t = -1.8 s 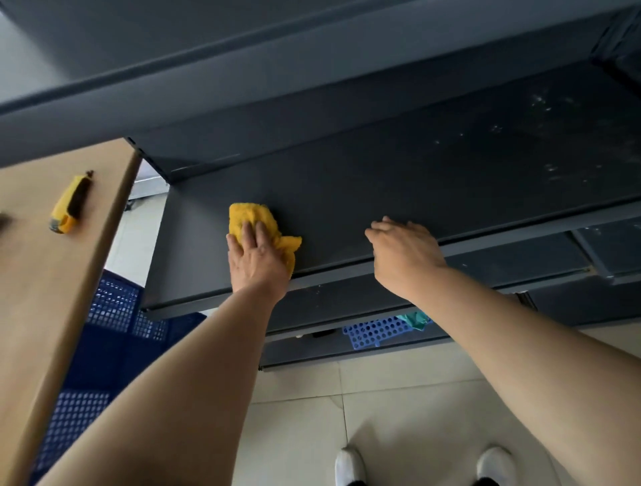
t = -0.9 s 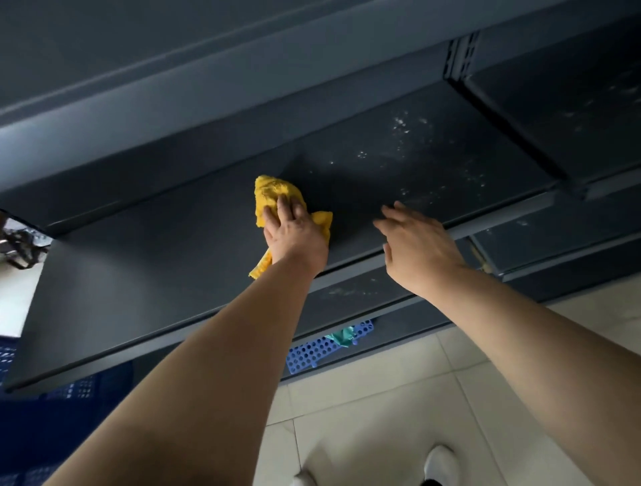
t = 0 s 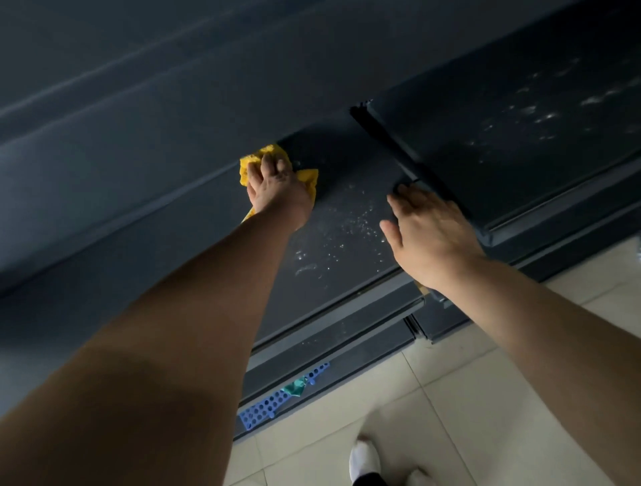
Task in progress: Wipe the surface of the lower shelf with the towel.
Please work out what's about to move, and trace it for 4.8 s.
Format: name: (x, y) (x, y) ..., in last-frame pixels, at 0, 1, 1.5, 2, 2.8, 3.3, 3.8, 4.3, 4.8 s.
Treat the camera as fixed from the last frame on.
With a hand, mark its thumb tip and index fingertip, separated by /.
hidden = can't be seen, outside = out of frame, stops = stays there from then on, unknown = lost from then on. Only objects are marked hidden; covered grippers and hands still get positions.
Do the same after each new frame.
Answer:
yellow towel: (274, 174) (306, 181) (266, 233) (362, 156) (371, 256) (340, 255) (406, 232) (251, 290) (320, 308)
left hand: (302, 185)/(275, 154) (324, 207)/(316, 167) (300, 247)/(271, 212) (386, 179)/(375, 143) (318, 280)/(290, 218) (258, 311)/(249, 275) (247, 320)/(245, 290) (165, 346)/(170, 308) (209, 327)/(221, 279)
right hand: (383, 218)/(394, 191) (439, 242)/(423, 219) (444, 260)/(423, 226) (456, 250)/(426, 227) (355, 267)/(363, 199) (346, 264)/(320, 227) (419, 249)/(394, 206) (262, 308)/(225, 271) (343, 320)/(298, 288)

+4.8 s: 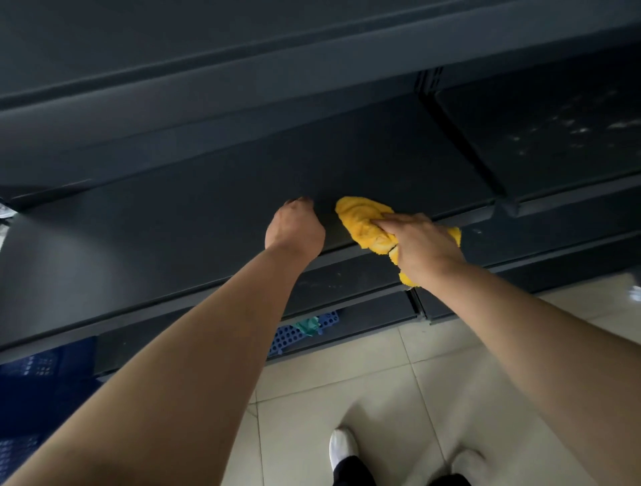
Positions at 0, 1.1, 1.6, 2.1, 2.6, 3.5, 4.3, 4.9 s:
yellow towel: (381, 230) (618, 215) (576, 160) (541, 159) (589, 132) (563, 159) (492, 100) (613, 87)
left hand: (299, 224)/(307, 196) (572, 176)/(565, 171) (531, 132)/(509, 131) (556, 154)/(519, 125) (625, 128)/(588, 107) (583, 162)/(554, 138) (511, 96)/(481, 82) (639, 88)/(617, 65)
right hand: (397, 242)/(366, 213) outside (620, 173)/(580, 149) outside outside outside outside/(622, 134) outside

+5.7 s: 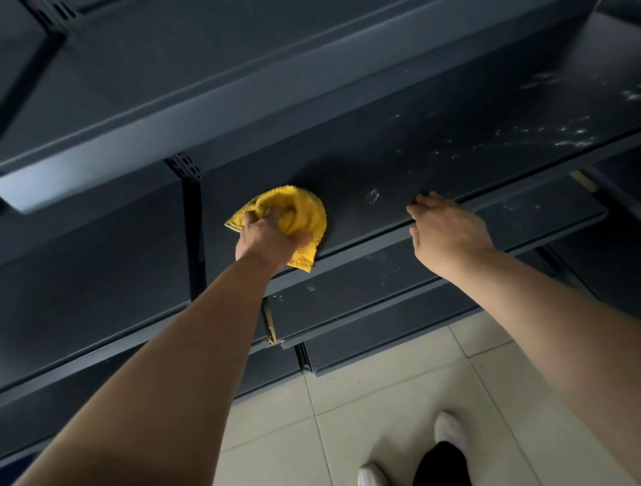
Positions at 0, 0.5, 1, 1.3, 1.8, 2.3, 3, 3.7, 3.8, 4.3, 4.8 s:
yellow towel: (287, 220) (397, 182) (357, 151) (364, 134) (435, 114) (447, 153) (457, 154) (576, 129) (574, 129) (498, 132) (464, 104)
left hand: (308, 232)/(282, 205) (439, 185)/(410, 163) (387, 147)/(359, 136) (388, 129)/(363, 116) (464, 116)/(447, 96) (472, 164)/(455, 130) (399, 161)/(407, 138) (471, 164)/(421, 153) (468, 164)/(421, 152) (431, 164)/(421, 147) (423, 139)/(407, 127)
right hand: (419, 226)/(413, 210) (479, 198)/(466, 171) (467, 168)/(452, 153) (459, 171)/(450, 159) (483, 170)/(483, 163) (514, 161)/(502, 149) (440, 165)/(440, 134) (574, 137)/(565, 106) (572, 136)/(562, 109) (475, 143)/(467, 117) (441, 102)/(439, 82)

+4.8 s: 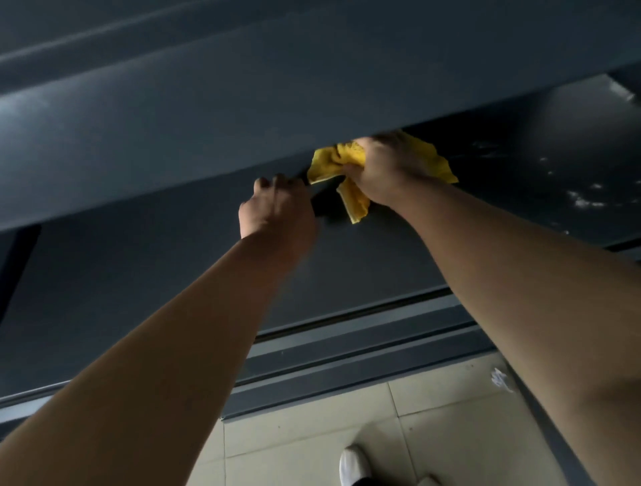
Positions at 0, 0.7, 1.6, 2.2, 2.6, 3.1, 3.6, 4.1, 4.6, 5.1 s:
yellow towel: (376, 165) (528, 190) (473, 192) (586, 187) outside (477, 198) (461, 148) (548, 94) outside outside
left hand: (305, 211)/(293, 190) (348, 210)/(346, 184) (374, 180)/(379, 156) outside/(606, 145) outside (500, 217)/(474, 176) (505, 154)/(453, 125) (587, 101)/(552, 71) outside outside
right hand: (342, 161)/(348, 132) (505, 189)/(523, 155) (501, 153)/(509, 146) outside outside (602, 246)/(580, 217) (611, 190)/(591, 166) (631, 189)/(606, 164) outside outside

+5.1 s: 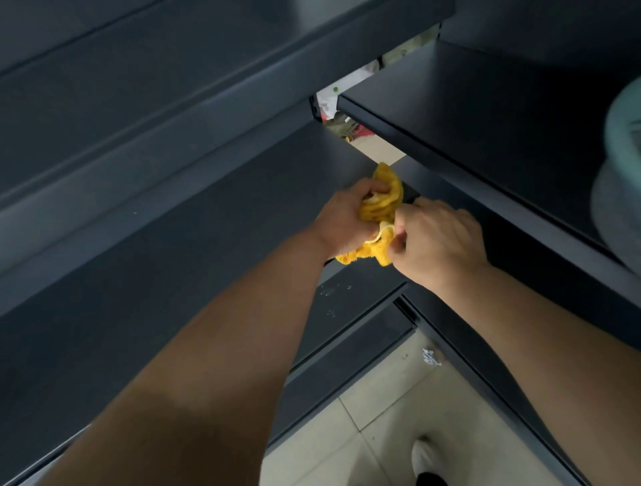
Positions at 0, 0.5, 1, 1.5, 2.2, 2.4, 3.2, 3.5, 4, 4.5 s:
yellow towel: (375, 213) (244, 298) (147, 323) (165, 311) (279, 181) (309, 154) (364, 222) (281, 297) (287, 394) (320, 324)
left hand: (371, 229)/(387, 189) (248, 314)/(250, 265) (141, 326)/(139, 289) (176, 312)/(172, 283) (294, 177)/(280, 159) (323, 151)/(312, 134) (369, 248)/(378, 213) (271, 329)/(293, 297) (282, 393)/(295, 361) (337, 327)/(321, 303)
right hand: (391, 233)/(399, 224) (274, 280)/(272, 257) (229, 302)/(225, 278) (243, 294)/(237, 271) (355, 204)/(352, 191) (365, 196)/(355, 186) (418, 255)/(399, 238) (365, 320)/(346, 294) (369, 357)/(351, 344) (369, 312)/(357, 304)

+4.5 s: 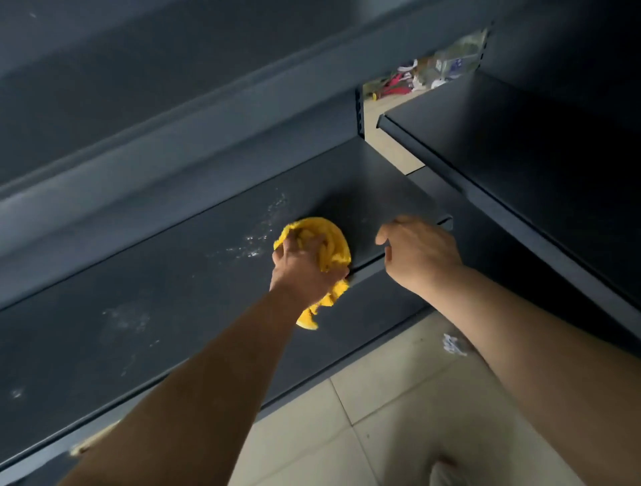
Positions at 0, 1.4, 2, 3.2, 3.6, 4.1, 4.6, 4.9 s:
yellow towel: (317, 261) (365, 174) (277, 201) (252, 255) (193, 293) (114, 342) (185, 289) (181, 255)
left hand: (341, 265)/(322, 232) (377, 169)/(376, 155) (284, 195)/(276, 181) (258, 257)/(252, 235) (156, 310)/(158, 285) (62, 366)/(53, 346) (89, 343)/(97, 318) (77, 340)/(94, 311)
right hand: (394, 243)/(376, 232) (406, 216)/(400, 204) (338, 228)/(331, 220) (292, 259)/(277, 239) (170, 311)/(189, 261) (109, 358)/(109, 327) (181, 305)/(179, 274) (176, 270)/(177, 239)

